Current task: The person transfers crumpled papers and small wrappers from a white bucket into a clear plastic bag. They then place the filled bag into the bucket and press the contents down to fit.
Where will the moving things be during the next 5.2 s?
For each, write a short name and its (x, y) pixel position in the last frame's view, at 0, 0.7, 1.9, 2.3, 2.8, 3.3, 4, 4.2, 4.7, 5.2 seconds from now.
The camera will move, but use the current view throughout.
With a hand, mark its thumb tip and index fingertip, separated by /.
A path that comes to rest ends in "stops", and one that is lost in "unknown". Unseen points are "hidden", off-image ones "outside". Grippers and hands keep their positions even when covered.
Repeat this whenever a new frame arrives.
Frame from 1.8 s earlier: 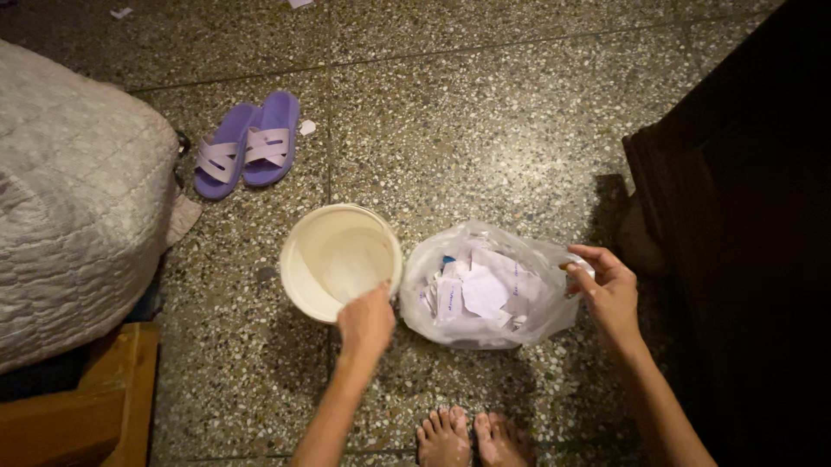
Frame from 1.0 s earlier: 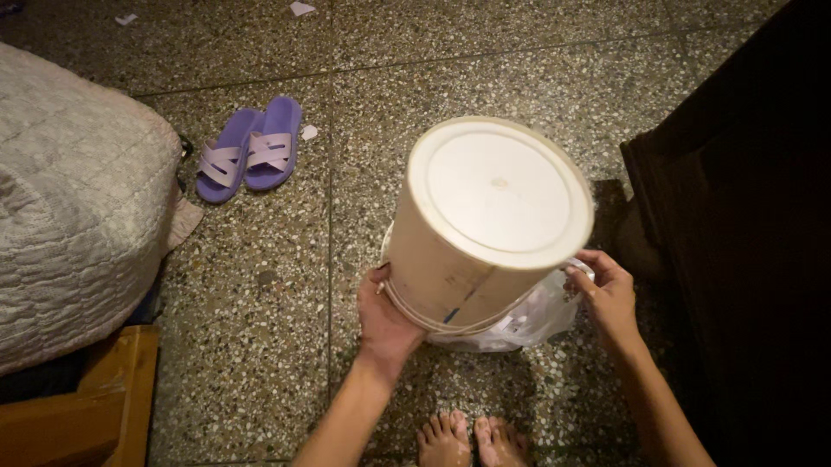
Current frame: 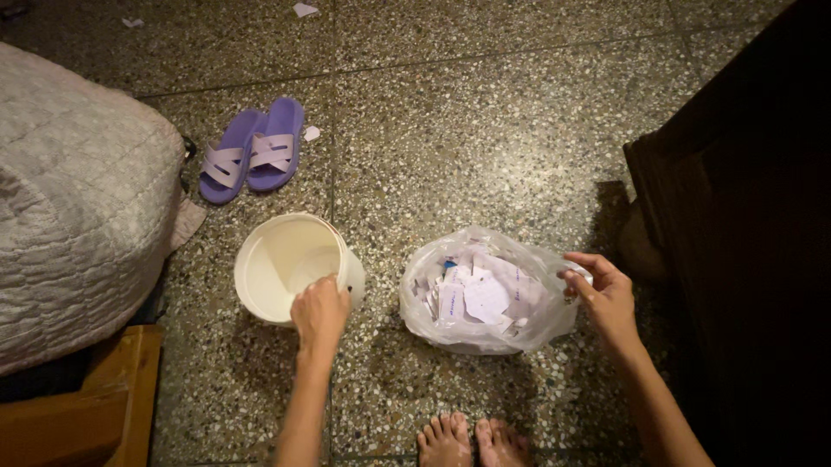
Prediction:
clear plastic bag of paper scraps: (488, 292) (497, 288) (488, 289) (489, 287) (495, 293) (475, 275) (479, 341) (478, 339) (475, 329) (476, 322)
left hand: (341, 289)/(333, 278) (424, 272)/(426, 266) (388, 277)/(397, 241) (378, 287)/(394, 256) (384, 320)/(380, 315) (407, 254)/(425, 252) (482, 317)/(484, 325) (479, 315)/(487, 317) (463, 272)/(470, 274) (457, 267)/(472, 272)
right hand: (566, 275)/(564, 257) (580, 260)/(576, 234) (614, 247)/(612, 225) (618, 239)/(619, 220) (614, 239)/(618, 219) (555, 305)/(525, 288) (491, 297)/(483, 289) (489, 294)/(479, 272) (487, 302)/(478, 270) (504, 296)/(502, 297)

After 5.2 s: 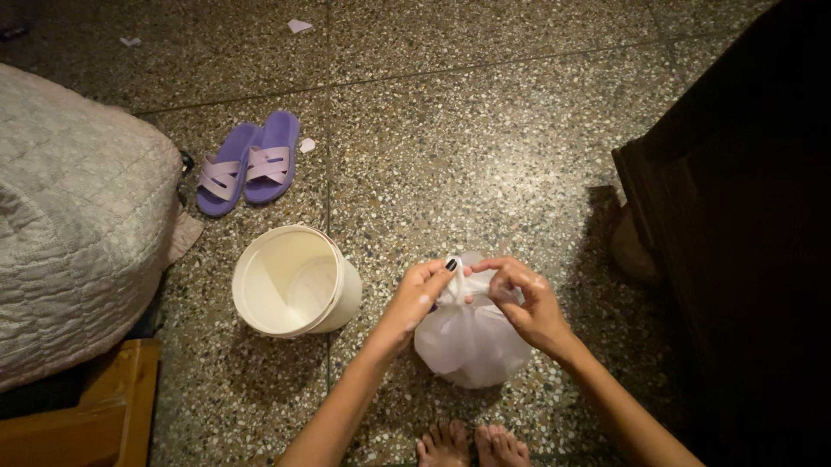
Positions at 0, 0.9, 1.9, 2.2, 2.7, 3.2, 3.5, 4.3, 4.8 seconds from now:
clear plastic bag of paper scraps: (473, 327) (465, 322) (466, 319) (468, 321) (468, 318) (470, 291) (472, 292) (452, 275) (449, 277)
left hand: (452, 273)/(468, 277) (443, 273)/(453, 254) (457, 287)/(449, 263) (461, 299)/(456, 270) (463, 290)/(439, 247) (396, 262)/(397, 231) (380, 253)/(374, 226) (385, 258)/(387, 233) (387, 263)/(391, 238)
right hand: (500, 300)/(497, 301) (479, 312)/(471, 282) (488, 311)/(472, 287) (476, 309)/(475, 295) (473, 311)/(482, 295) (539, 262)/(534, 254) (560, 259)/(556, 248) (596, 299)/(598, 286) (583, 301)/(581, 284)

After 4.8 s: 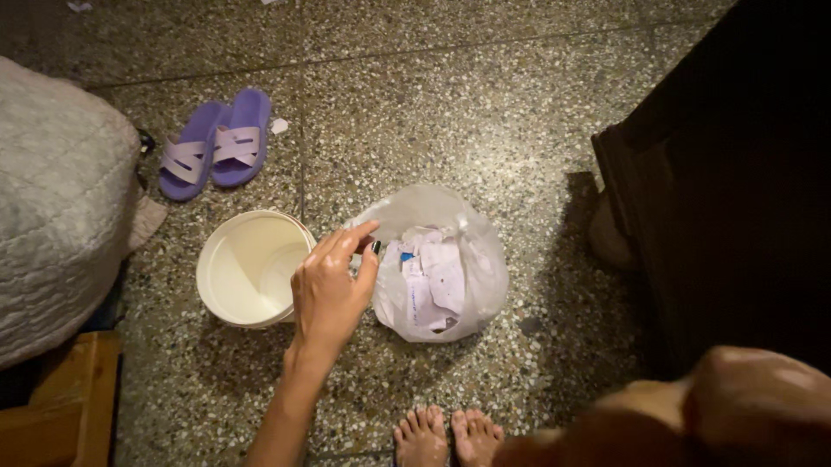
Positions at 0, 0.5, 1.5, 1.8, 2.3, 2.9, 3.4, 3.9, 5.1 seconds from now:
left hand: (367, 250)/(371, 224) (377, 251)/(380, 222) (385, 267)/(377, 232) (383, 285)/(367, 238) (406, 300)/(395, 289) (440, 303)/(442, 298) (409, 291)/(413, 263) (428, 301)/(430, 284) (375, 258)/(349, 211)
right hand: (570, 287)/(568, 270) (558, 301)/(555, 282) (537, 312)/(517, 277) (489, 271)/(469, 244) (478, 303)/(485, 265) (448, 270)/(433, 240) (455, 288)/(450, 248) (463, 270)/(458, 227) (520, 244)/(523, 211)

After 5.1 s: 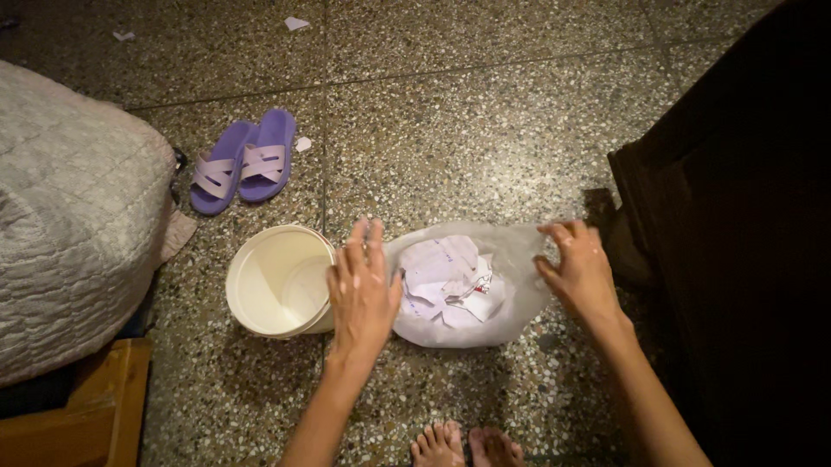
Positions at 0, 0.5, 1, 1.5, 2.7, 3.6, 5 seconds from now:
white plastic bucket: (283, 280) (283, 280) (283, 280) (283, 280) (283, 280) (283, 280) (380, 274)
clear plastic bag of paper scraps: (465, 284) (467, 283) (456, 283) (435, 289) (426, 252) (397, 259) (387, 267)
left hand: (397, 271)/(374, 226) (365, 280)/(368, 241) (355, 294)/(345, 267) (355, 293)/(335, 277) (294, 231)/(332, 198) (391, 287)/(374, 244) (356, 268)/(365, 262)
right hand: (538, 261)/(541, 228) (585, 222)/(585, 208) (556, 230)/(554, 216) (496, 271)/(493, 272) (537, 171)/(510, 173) (418, 271)/(406, 257) (406, 278)/(409, 276)

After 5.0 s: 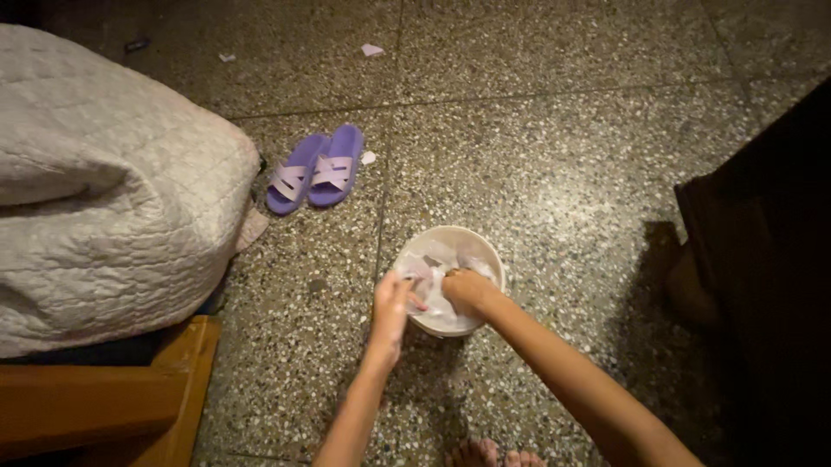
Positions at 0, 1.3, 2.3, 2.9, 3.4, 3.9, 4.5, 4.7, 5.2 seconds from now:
white plastic bucket: (449, 280) (436, 286) (436, 286) (436, 286) (436, 286) (436, 286) (467, 293) (465, 293) (476, 315)
clear plastic bag of paper scraps: (448, 278) (440, 266) (425, 272) (434, 283) (445, 290) (445, 290) (467, 288) (465, 288) (475, 306)
left hand: (409, 278)/(418, 274) (422, 272)/(420, 251) (410, 317)/(401, 299) (423, 353)/(412, 339) (375, 295)/(362, 285) (441, 352)/(434, 357) (470, 304)/(489, 272) (468, 307)/(481, 286) (468, 348)/(471, 340)
right hand: (452, 296)/(455, 294) (457, 264)/(445, 248) (480, 292)/(481, 277) (487, 325)/(487, 319) (493, 291)/(504, 277) (519, 287)/(537, 264) (530, 306)/(534, 296) (528, 306)/(532, 298) (527, 288)/(515, 275)

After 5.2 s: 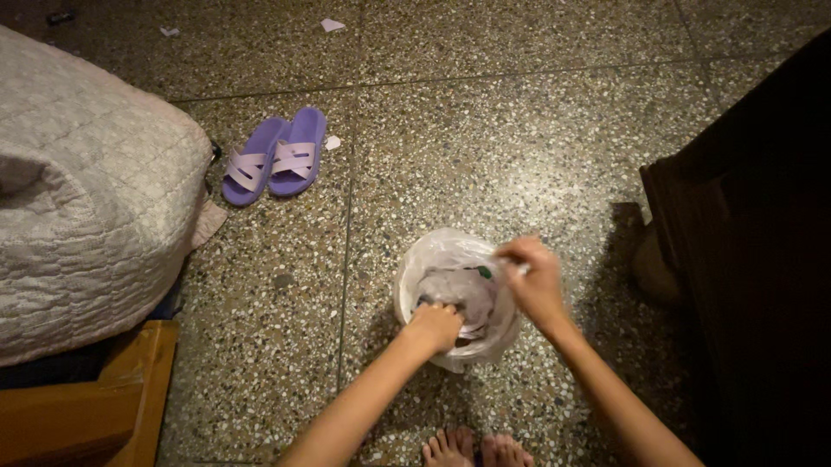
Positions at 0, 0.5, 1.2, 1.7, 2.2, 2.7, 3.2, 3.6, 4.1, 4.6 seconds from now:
left hand: (448, 330)/(451, 322) (440, 315)/(441, 316) (435, 330)/(437, 311) (432, 309)/(429, 311) (439, 291)/(437, 269) (436, 287)/(438, 276) (433, 277)/(440, 261) (436, 308)/(443, 297) (456, 354)/(438, 311) (482, 353)/(452, 306)
right hand: (506, 268)/(494, 255) (466, 292)/(451, 263) (461, 313)/(451, 278) (465, 301)/(458, 278) (462, 299)/(457, 270) (461, 294)/(456, 271) (460, 283)/(457, 271) (455, 318)/(456, 297) (452, 307)/(459, 284) (466, 305)/(452, 274)

